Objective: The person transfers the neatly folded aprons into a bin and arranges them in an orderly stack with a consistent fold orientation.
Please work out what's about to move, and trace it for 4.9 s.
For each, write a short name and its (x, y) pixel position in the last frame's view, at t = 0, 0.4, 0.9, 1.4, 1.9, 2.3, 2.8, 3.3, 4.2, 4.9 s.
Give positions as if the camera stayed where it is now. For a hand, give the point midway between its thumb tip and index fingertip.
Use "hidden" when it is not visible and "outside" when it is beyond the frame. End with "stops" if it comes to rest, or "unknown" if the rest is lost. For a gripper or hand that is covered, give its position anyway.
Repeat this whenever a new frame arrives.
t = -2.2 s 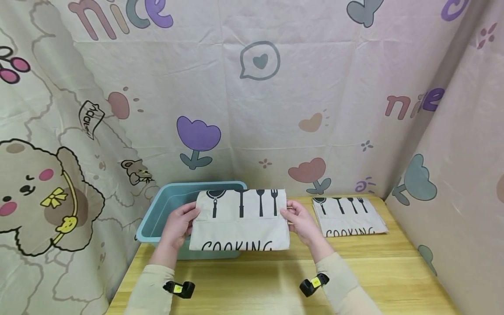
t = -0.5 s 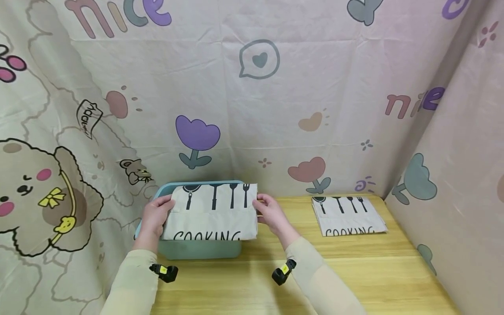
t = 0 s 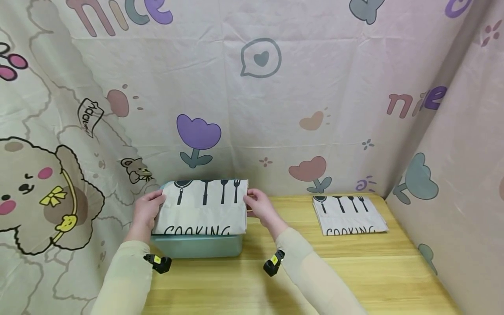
folded white apron with black utensil print: (202, 207) (197, 205) (196, 205) (208, 220) stops
left hand: (155, 195) (150, 192) (149, 190) (144, 195) (152, 197) (162, 201) (172, 205) (184, 212) (212, 221) (235, 225)
right hand: (237, 197) (232, 195) (230, 195) (236, 192) (246, 197) (253, 202) (268, 210) (285, 217) (319, 230) (330, 229)

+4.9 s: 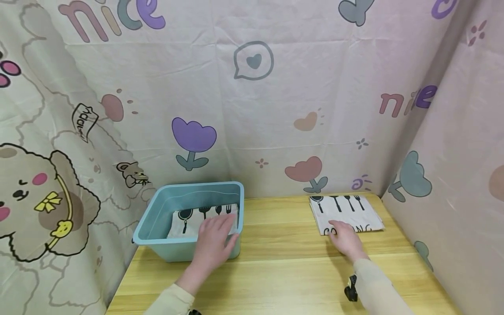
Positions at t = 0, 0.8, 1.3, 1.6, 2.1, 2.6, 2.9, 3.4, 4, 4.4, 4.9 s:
folded white apron with black utensil print: (346, 214) (347, 214) (345, 216) (344, 221) (340, 226) (332, 233) (329, 235) (319, 239) (307, 244) (304, 246) (303, 247)
left hand: (231, 226) (253, 229) (261, 228) (266, 229) (265, 230) (260, 235) (258, 238) (257, 239) (251, 242) stops
right hand: (326, 229) (326, 234) (326, 238) (323, 241) (317, 247) (311, 255) (306, 258) (295, 263) (281, 270) (276, 272) (282, 261)

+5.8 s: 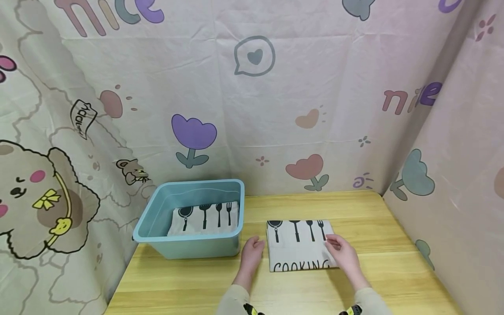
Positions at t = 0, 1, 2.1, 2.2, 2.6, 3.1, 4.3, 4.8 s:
folded white apron with black utensil print: (303, 245) (303, 245) (305, 245) (305, 245) (305, 245) (304, 245) (302, 238) (304, 232)
right hand: (324, 243) (338, 236) (335, 239) (334, 239) (334, 239) (333, 239) (330, 231) (331, 226)

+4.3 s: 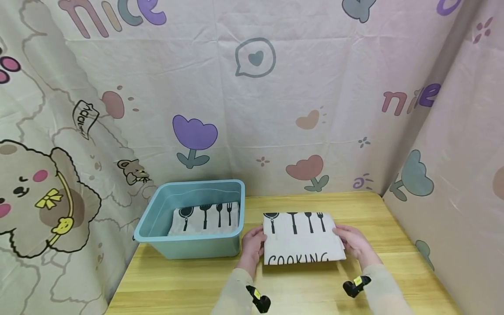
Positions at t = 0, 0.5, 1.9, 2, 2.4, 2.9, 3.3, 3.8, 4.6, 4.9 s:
folded white apron with black utensil print: (302, 238) (304, 232) (303, 214) (299, 213) (285, 212) (270, 210) (262, 210) (253, 210) (232, 209) (226, 207)
left hand: (261, 233) (261, 226) (256, 206) (252, 205) (236, 205) (222, 203) (214, 203) (204, 203) (186, 200) (180, 197)
right hand: (330, 231) (331, 226) (337, 208) (333, 207) (319, 206) (303, 202) (295, 201) (286, 202) (266, 200) (259, 198)

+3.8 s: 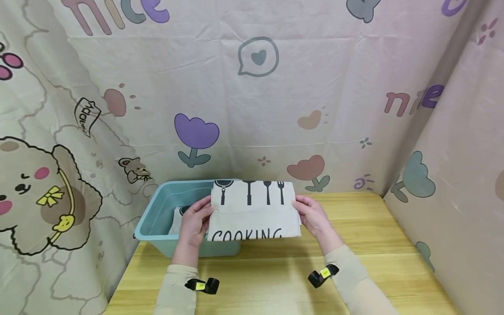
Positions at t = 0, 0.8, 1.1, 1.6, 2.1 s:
folded white apron with black utensil print: (254, 210) (233, 208) (227, 206) (214, 203) hidden
left hand: (205, 202) (187, 199) (181, 196) (171, 192) unknown
right hand: (287, 202) (268, 200) (260, 198) (248, 195) unknown

